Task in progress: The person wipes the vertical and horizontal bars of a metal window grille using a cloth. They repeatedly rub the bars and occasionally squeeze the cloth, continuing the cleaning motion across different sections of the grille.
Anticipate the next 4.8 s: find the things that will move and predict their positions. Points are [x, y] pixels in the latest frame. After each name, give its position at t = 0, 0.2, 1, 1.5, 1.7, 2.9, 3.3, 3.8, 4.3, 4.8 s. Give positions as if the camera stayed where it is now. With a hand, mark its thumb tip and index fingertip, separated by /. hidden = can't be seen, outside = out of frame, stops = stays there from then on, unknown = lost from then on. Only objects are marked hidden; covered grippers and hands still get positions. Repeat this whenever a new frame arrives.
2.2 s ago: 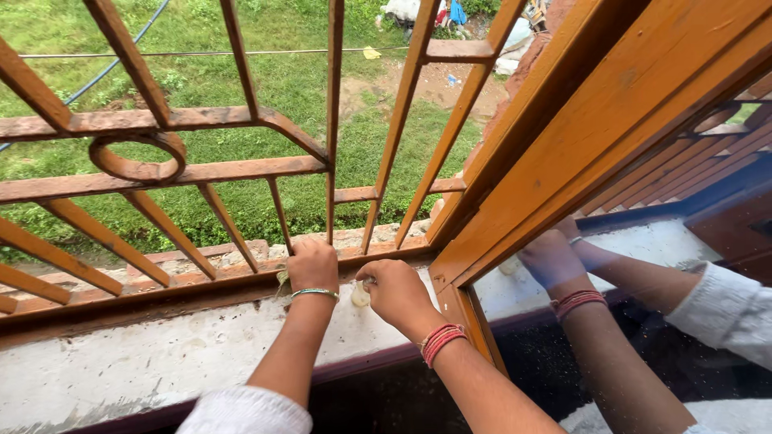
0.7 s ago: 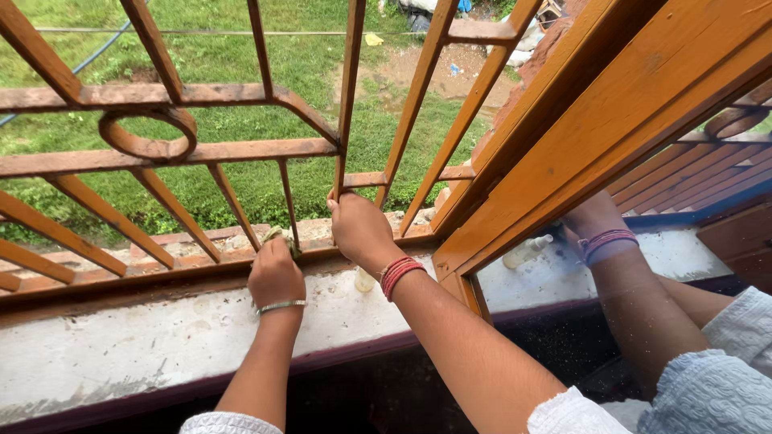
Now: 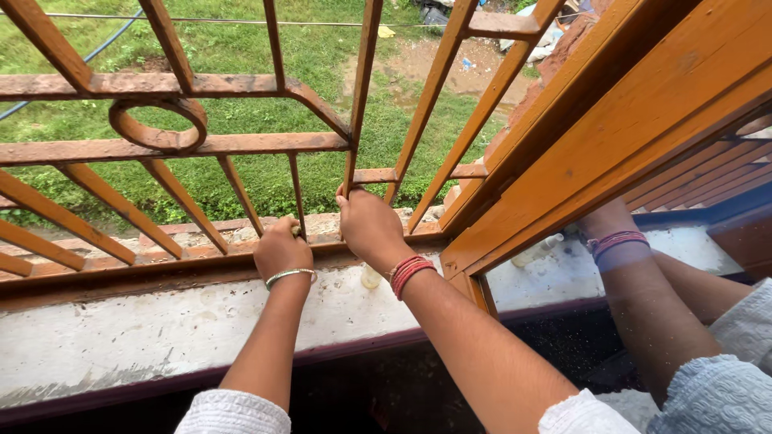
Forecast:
olive green cloth: [293, 229] [294, 231] [300, 243] [240, 248] [227, 249] [265, 256] [178, 255] [184, 253] [194, 247] [190, 260]
left hand: [294, 234]/[295, 226] [290, 245]/[292, 241] [294, 247]/[295, 239] [226, 258]/[234, 245] [247, 253]/[251, 248] [258, 257]/[262, 244] [175, 270]/[166, 257] [211, 253]/[214, 256] [212, 254]/[213, 253] [195, 268]/[194, 256]
right hand: [340, 197]/[347, 206] [339, 198]/[347, 207] [338, 200]/[346, 211] [289, 209]/[318, 213] [279, 196]/[310, 194] [292, 195]/[306, 198] [259, 229]/[288, 200] [233, 189]/[247, 194] [229, 194]/[242, 195] [232, 192]/[247, 191]

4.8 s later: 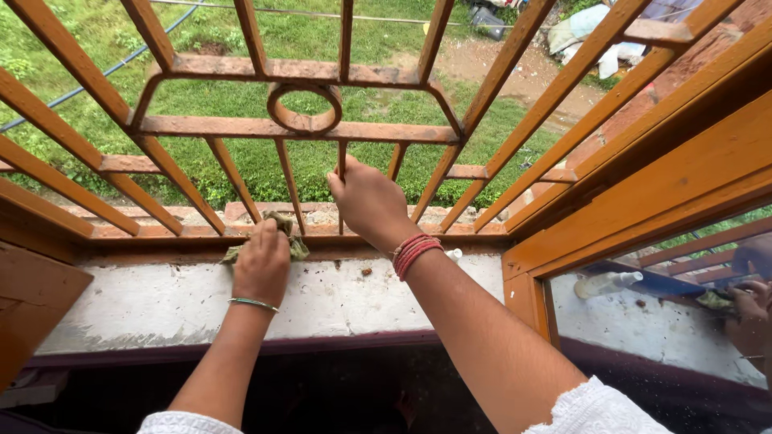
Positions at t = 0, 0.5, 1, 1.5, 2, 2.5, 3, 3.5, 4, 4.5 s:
olive green cloth: [273, 236] [295, 230] [289, 241] [239, 221] [237, 218] [235, 228] [236, 226] [241, 223] [241, 224] [240, 269]
left hand: [277, 245]/[277, 233] [292, 239]/[293, 233] [277, 248]/[287, 232] [231, 227]/[230, 228] [230, 222]/[229, 222] [223, 233]/[226, 225] [224, 221]/[227, 221] [229, 232]/[228, 227] [231, 232]/[233, 227] [250, 252]/[246, 231]
right hand: [331, 175]/[341, 176] [331, 173]/[339, 178] [329, 170]/[339, 178] [311, 207]/[336, 205] [303, 207]/[311, 198] [278, 186]/[288, 185] stops

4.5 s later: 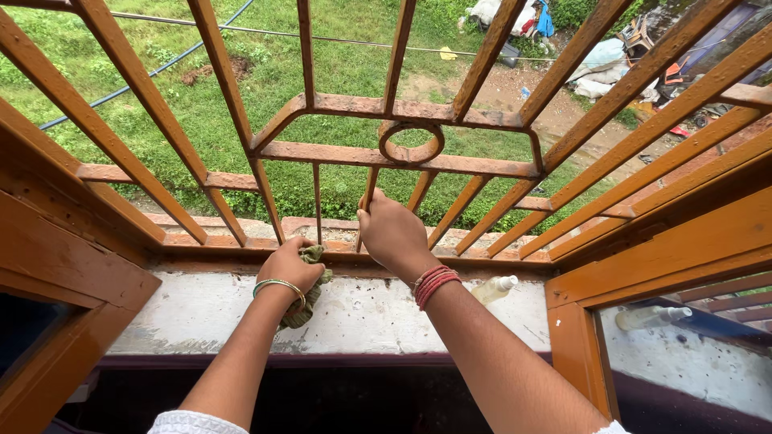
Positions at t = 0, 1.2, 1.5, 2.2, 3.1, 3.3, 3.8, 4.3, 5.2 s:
olive green cloth: [306, 285] [309, 237] [319, 242] [301, 233] [261, 236] [276, 246] [277, 245] [254, 237] [218, 259]
left hand: [318, 269]/[312, 248] [312, 254]/[307, 232] [314, 250]/[317, 244] [319, 252]/[309, 247] [278, 271]/[262, 238] [282, 259]/[275, 250] [280, 256]/[274, 248] [255, 257]/[257, 242] [216, 277]/[221, 261]
right hand: [361, 211]/[368, 208] [361, 211]/[368, 209] [362, 211]/[369, 207] [360, 211]/[366, 207] [305, 199]/[315, 203] [303, 201]/[310, 203] [306, 198]/[313, 198] stops

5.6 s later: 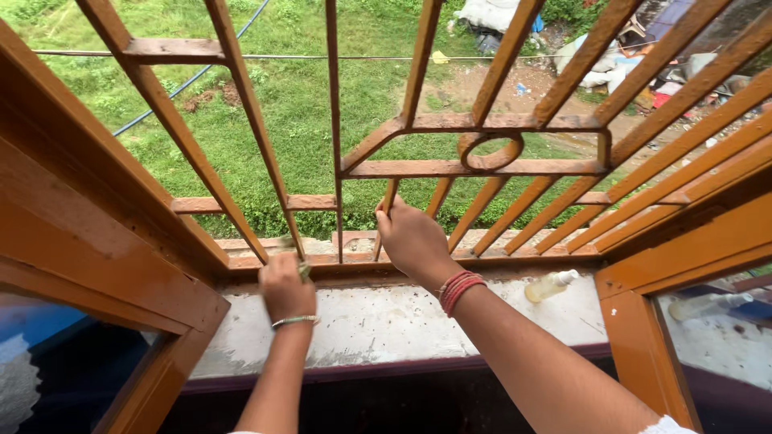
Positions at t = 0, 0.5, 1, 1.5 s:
olive green cloth: [293, 258] [290, 263] [241, 250] [248, 284]
left hand: [301, 267]/[294, 260] [289, 277]/[291, 264] [260, 265]/[252, 259] [255, 302]/[244, 281]

